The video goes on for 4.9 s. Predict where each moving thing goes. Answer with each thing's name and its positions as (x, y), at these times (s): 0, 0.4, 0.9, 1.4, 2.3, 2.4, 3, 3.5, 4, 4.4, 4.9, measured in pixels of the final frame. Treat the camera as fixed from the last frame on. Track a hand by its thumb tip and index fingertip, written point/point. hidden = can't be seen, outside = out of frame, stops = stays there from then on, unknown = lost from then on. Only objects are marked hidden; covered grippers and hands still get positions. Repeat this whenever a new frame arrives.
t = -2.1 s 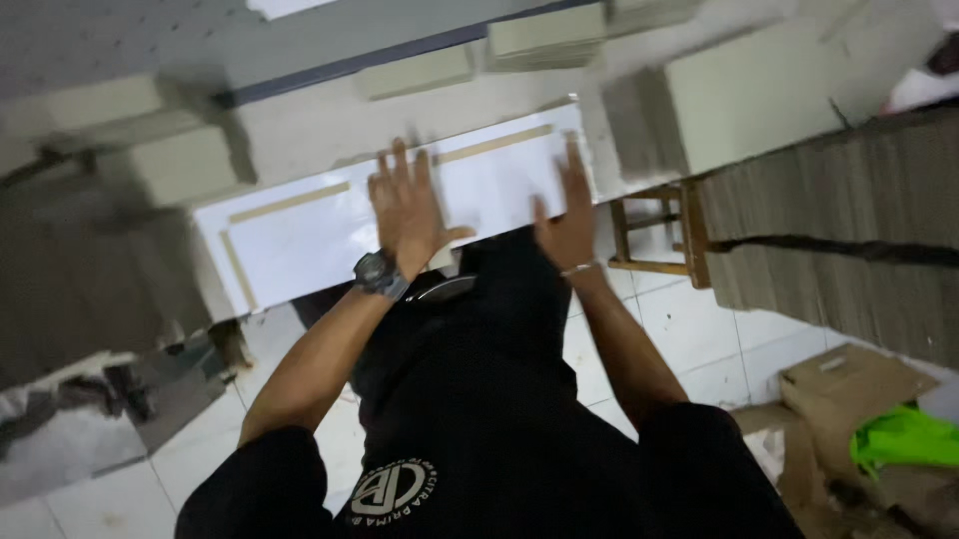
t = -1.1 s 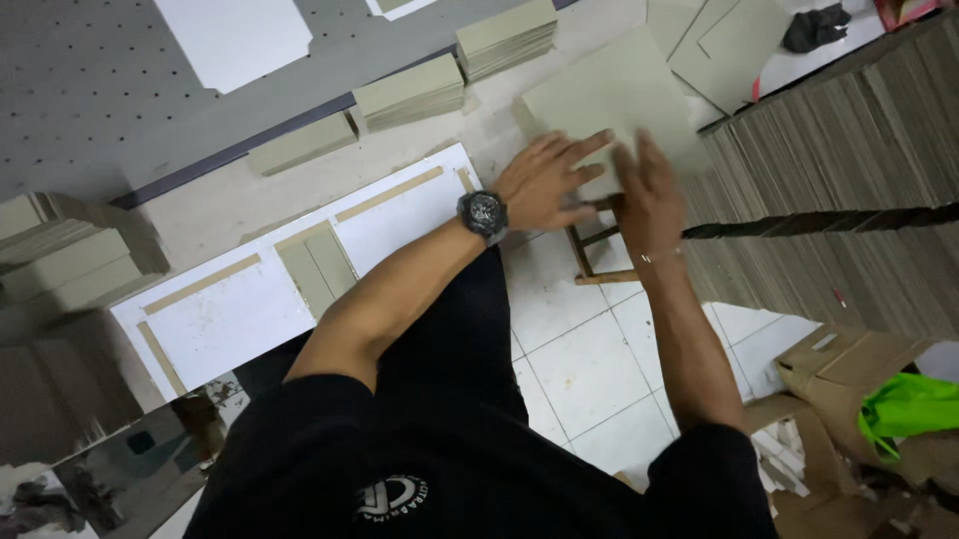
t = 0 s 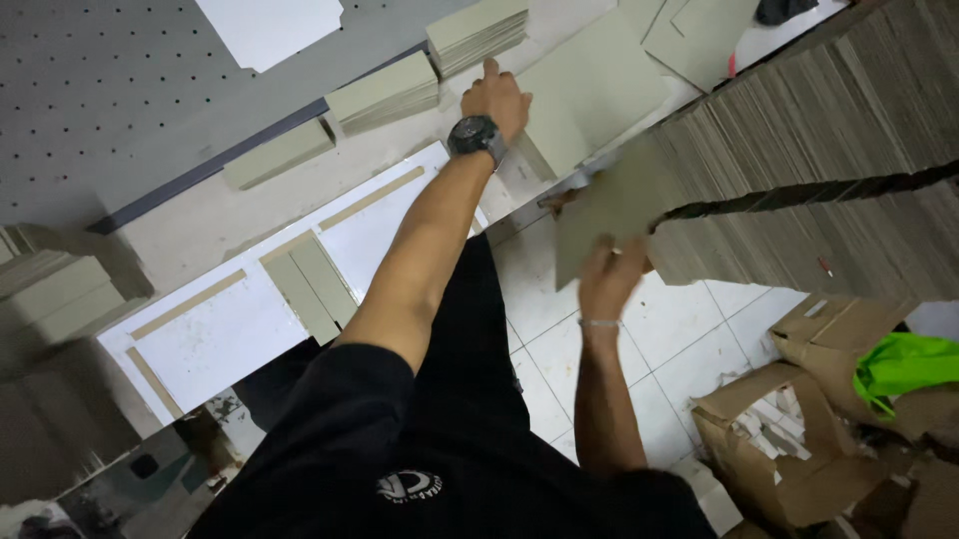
large grey cardboard panel: (614, 210) (586, 204) (628, 215) (408, 242) (394, 235) (396, 233) (396, 233) (396, 233) (416, 227) (430, 220) (430, 220)
large grey cardboard panel: (587, 90) (590, 83) (364, 199) (219, 356) (260, 325) (256, 325) (248, 330) stops
left hand: (529, 95)/(507, 89) (535, 81)/(530, 79) (342, 294)/(334, 258) (290, 373)/(279, 366) (316, 345)/(314, 341) (311, 345)/(309, 342) (302, 346)/(311, 345) (250, 368)/(236, 363) (267, 309)/(221, 296) (262, 306)/(242, 283) (301, 290)/(276, 259)
right hand: (610, 235)/(616, 225) (584, 226)/(617, 207) (609, 254)/(625, 266) (421, 266)/(432, 273) (390, 293)/(405, 279) (329, 310)/(344, 281) (268, 327)/(253, 285) (308, 251)/(309, 207) (370, 246)/(377, 212) (363, 246)/(343, 224) (315, 283)/(299, 255)

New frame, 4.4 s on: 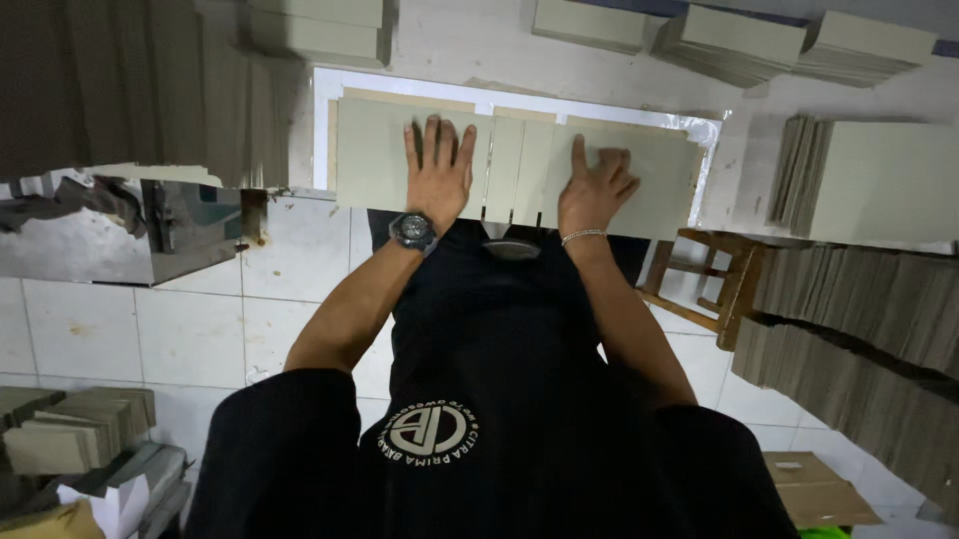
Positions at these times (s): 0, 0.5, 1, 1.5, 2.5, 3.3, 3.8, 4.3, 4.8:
left hand: (469, 155)/(475, 124) (516, 168)/(517, 124) (503, 148)/(500, 108) (430, 144)/(415, 119) (439, 132)/(452, 114) (449, 130)/(453, 124) stops
right hand: (583, 167)/(585, 135) (528, 170)/(536, 136) (533, 149)/(543, 118) (637, 211)/(673, 178) (547, 193)/(567, 161) (535, 161)/(546, 142) (554, 146)/(560, 135) (486, 19)/outside outside

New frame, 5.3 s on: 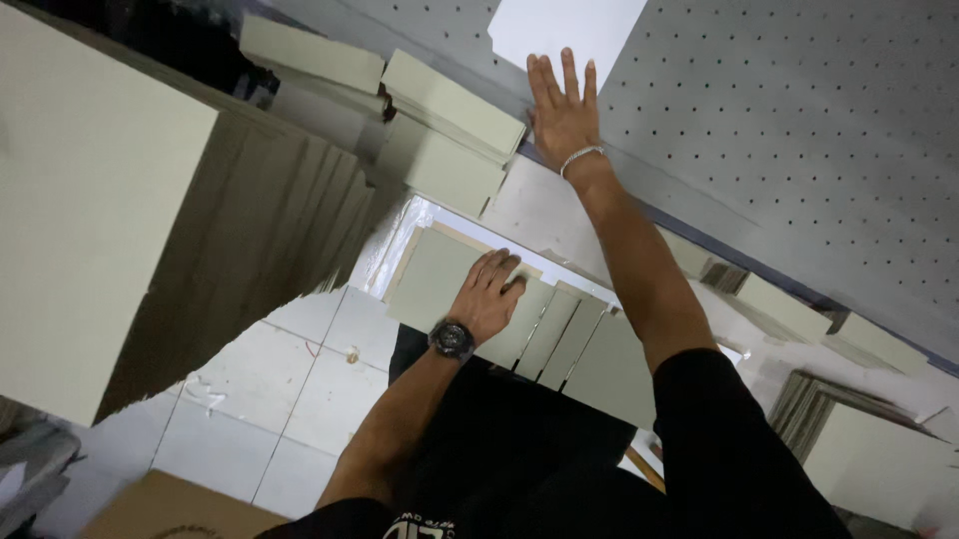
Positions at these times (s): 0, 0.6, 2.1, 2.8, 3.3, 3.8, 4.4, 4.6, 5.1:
red cover sheet with white back: (566, 30) outside (720, 360) (566, 349) (564, 344) (548, 327) (547, 324) (547, 323) (562, 322)
left hand: (516, 289)/(521, 279) (518, 285)/(525, 278) (517, 268)/(521, 239) (431, 237)/(408, 228) (432, 235)/(409, 225) (408, 219)/(401, 213) (422, 222)/(396, 212) (411, 218)/(397, 207) (429, 223)/(397, 205)
right hand: (530, 107)/(531, 58) (657, 64)/(640, 8) (948, 494)/(950, 497) (730, 439)/(736, 406) (727, 433)/(733, 398) (697, 404)/(712, 375) (697, 398)/(712, 370) (689, 393)/(709, 368) (532, 302)/(575, 280)

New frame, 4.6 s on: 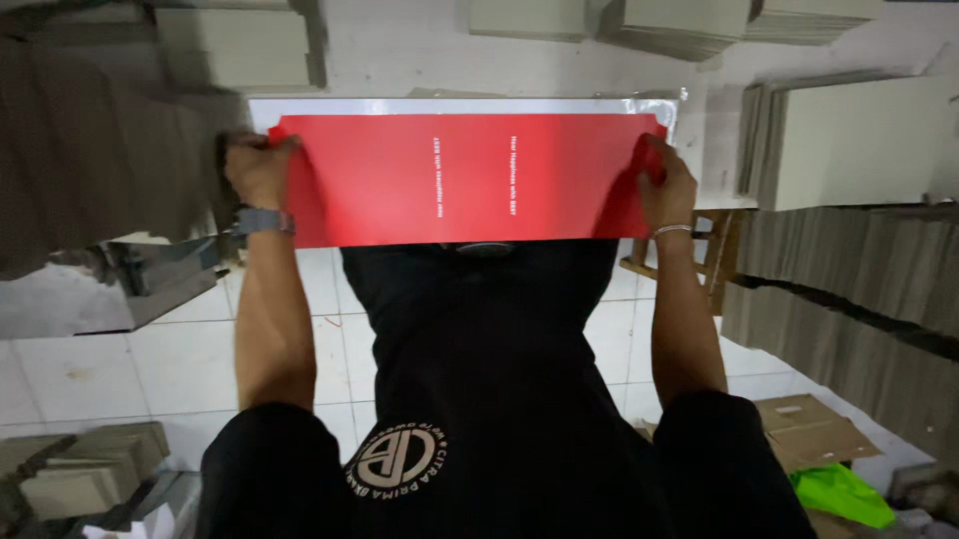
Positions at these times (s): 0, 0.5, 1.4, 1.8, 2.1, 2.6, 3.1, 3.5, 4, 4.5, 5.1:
left hand: (288, 140)/(266, 135) (302, 134)/(259, 131) (368, 141)/(329, 99) (370, 139)/(336, 100) (366, 141)/(333, 101) (362, 141)/(329, 102) (358, 136)/(322, 96) (358, 140)/(320, 99) (360, 141)/(320, 101) (361, 173)/(335, 135) (324, 222)/(332, 195)
right hand: (643, 172)/(650, 135) (430, 157)/(458, 110) (490, 167)/(521, 115) (601, 151)/(650, 115) (431, 165)/(463, 116) (416, 164)/(450, 113) (559, 144)/(608, 110) (574, 147)/(618, 120) (419, 171)/(449, 123) (483, 195)/(514, 142) (620, 212)/(611, 193)

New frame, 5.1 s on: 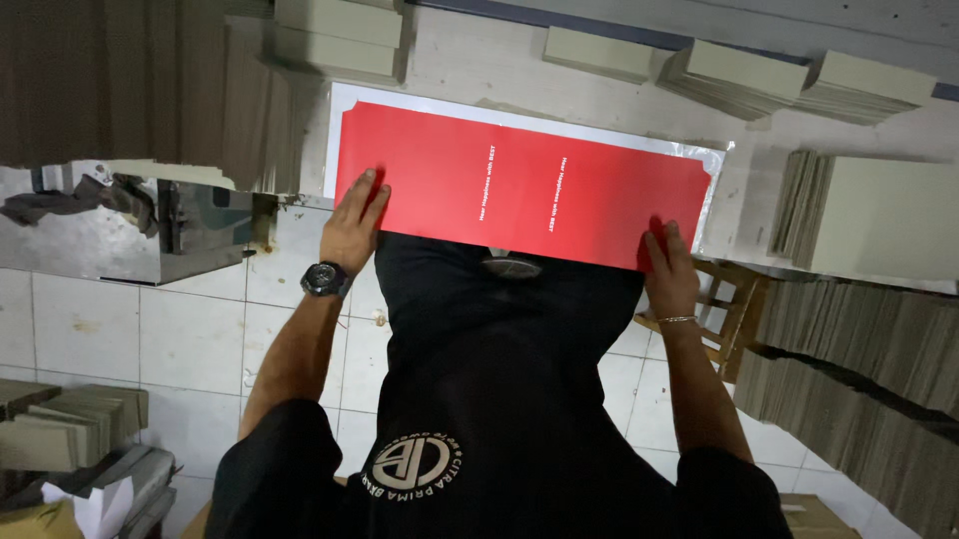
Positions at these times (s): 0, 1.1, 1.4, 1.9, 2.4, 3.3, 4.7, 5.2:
red cover sheet with white back: (521, 187) (741, 51) (815, 5) stops
narrow grey cardboard strip: (599, 51) (599, 51) (599, 51) (574, 3) (606, 205) (537, 201) hidden (543, 187)
narrow grey cardboard strip: hidden hidden hidden hidden (603, 45) (508, 202) (519, 176) (519, 176)
right hand: (653, 252)/(648, 231) outside (591, 40)/outside (593, 49)/(607, 18) (604, 219)/(608, 213) (542, 208)/(552, 208) (698, 226)/(746, 203) (851, 301)/(917, 281)

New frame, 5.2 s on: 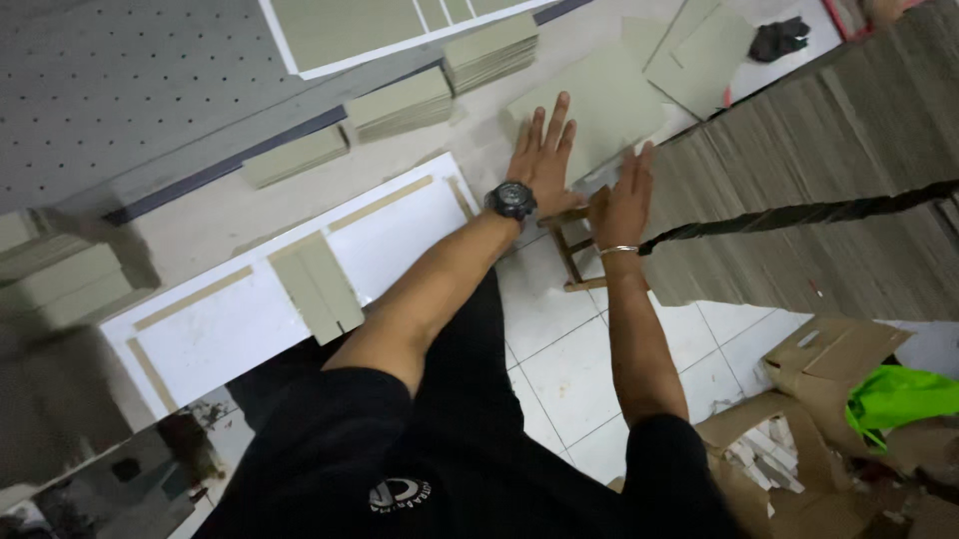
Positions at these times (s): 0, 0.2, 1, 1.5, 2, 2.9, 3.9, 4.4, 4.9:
large grey cardboard panel: (592, 108) (592, 108) (588, 104) (590, 93) (389, 152) (436, 243) (422, 238) (398, 245) (398, 245)
large grey cardboard panel: hidden hidden hidden hidden (365, 158) (246, 344) (239, 337) (231, 338) (221, 340)
left hand: (584, 202)/(569, 122) (579, 189)/(566, 121) (572, 185)/(572, 127) (558, 136)/(557, 129) (329, 177)/(315, 157) (239, 395)/(229, 403) (239, 381)/(234, 400) (231, 381)/(228, 399) (214, 382)/(188, 411)
right hand: (612, 189)/(629, 147) (606, 178)/(628, 140) (600, 171)/(617, 133) (589, 113)/(583, 105) (415, 159)/(438, 156) (442, 262)/(451, 258) (453, 261)/(469, 267) (356, 267)/(367, 234) (351, 268)/(349, 240)

